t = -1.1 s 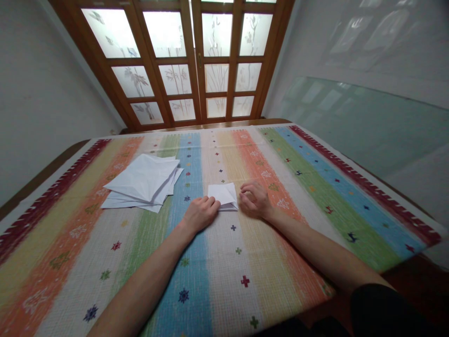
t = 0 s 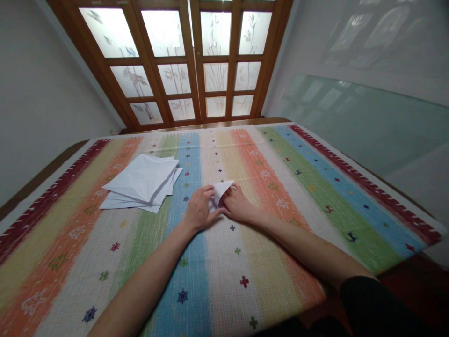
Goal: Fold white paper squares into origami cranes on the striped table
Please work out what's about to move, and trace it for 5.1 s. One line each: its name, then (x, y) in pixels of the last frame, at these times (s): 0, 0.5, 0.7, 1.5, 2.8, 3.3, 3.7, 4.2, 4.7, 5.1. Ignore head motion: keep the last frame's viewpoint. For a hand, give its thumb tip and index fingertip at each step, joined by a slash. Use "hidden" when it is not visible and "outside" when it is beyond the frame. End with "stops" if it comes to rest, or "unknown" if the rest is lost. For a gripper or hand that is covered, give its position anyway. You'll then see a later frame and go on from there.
small folded white origami paper: (220, 193) (221, 194) (222, 195) (222, 196) (220, 196) (221, 196) (222, 195) (221, 192) (222, 194) (221, 206)
left hand: (222, 207)/(216, 195) (223, 208)/(214, 180) (223, 201)/(214, 180) (217, 191)/(215, 182) (216, 207)/(220, 209) (217, 207)/(219, 205) (217, 208)/(224, 203) (217, 208)/(224, 202) (223, 211)/(225, 203) (211, 190)/(213, 192)
right hand: (219, 207)/(214, 198) (232, 208)/(220, 194) (239, 209)/(224, 195) (230, 213)/(223, 212) (228, 202)/(223, 200) (224, 199)/(220, 187) (230, 201)/(224, 185) (222, 193)/(218, 176) (227, 187)/(222, 186) (223, 188)/(220, 190)

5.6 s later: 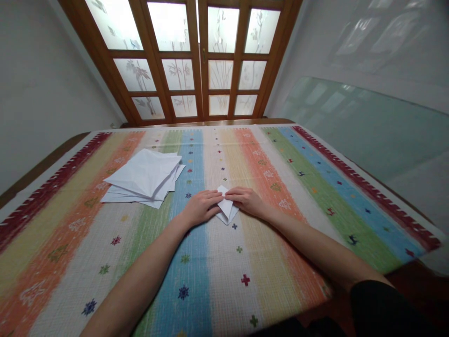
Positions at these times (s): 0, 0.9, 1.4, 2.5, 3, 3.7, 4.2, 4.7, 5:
small folded white origami paper: (226, 205) (228, 202) (226, 202) (228, 192) (225, 196) (217, 191) (220, 194) stops
left hand: (221, 209)/(227, 200) (222, 217)/(224, 199) (224, 221)/(221, 189) (225, 215)/(219, 184) (223, 209)/(220, 187) (219, 206)/(212, 180) (213, 197)/(210, 180) (209, 198)/(211, 184) (208, 189)/(213, 191)
right hand: (230, 199)/(223, 200) (235, 238)/(224, 236) (233, 203)/(230, 185) (241, 192)/(240, 186) (229, 205)/(228, 198) (214, 217)/(210, 198) (225, 208)/(225, 203) (226, 204)/(225, 203) (227, 208)/(223, 205)

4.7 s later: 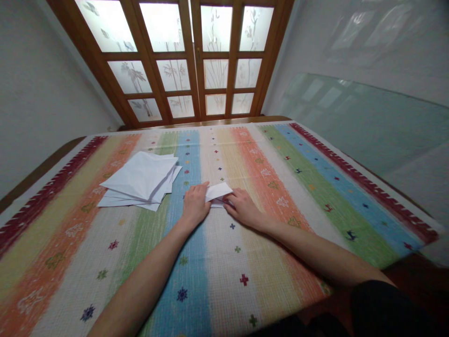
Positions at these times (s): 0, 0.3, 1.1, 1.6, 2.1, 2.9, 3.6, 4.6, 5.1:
left hand: (207, 199)/(209, 184) (206, 189)/(211, 191) (216, 198)/(216, 200) (220, 207)/(216, 210) (218, 203)/(213, 210) (219, 205)/(224, 195) (213, 201)/(221, 197) (221, 209)/(216, 186) (219, 203)/(214, 183)
right hand: (225, 204)/(223, 203) (226, 208)/(221, 205) (228, 201)/(222, 197) (228, 199)/(225, 197) (227, 189)/(225, 190) (227, 188)/(226, 186) (228, 207)/(219, 206) (227, 192)/(227, 180) (221, 213)/(220, 201)

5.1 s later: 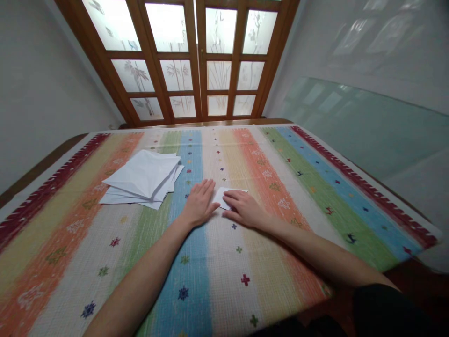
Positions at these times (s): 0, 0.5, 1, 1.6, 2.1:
left hand: (221, 204)/(216, 183) (226, 217)/(223, 195) (228, 220)/(224, 195) (226, 212)/(220, 187) (215, 200)/(216, 202)
right hand: (222, 213)/(222, 201) (220, 228)/(220, 190) (238, 216)/(238, 188) (235, 201)/(235, 197) (231, 204)/(234, 204)

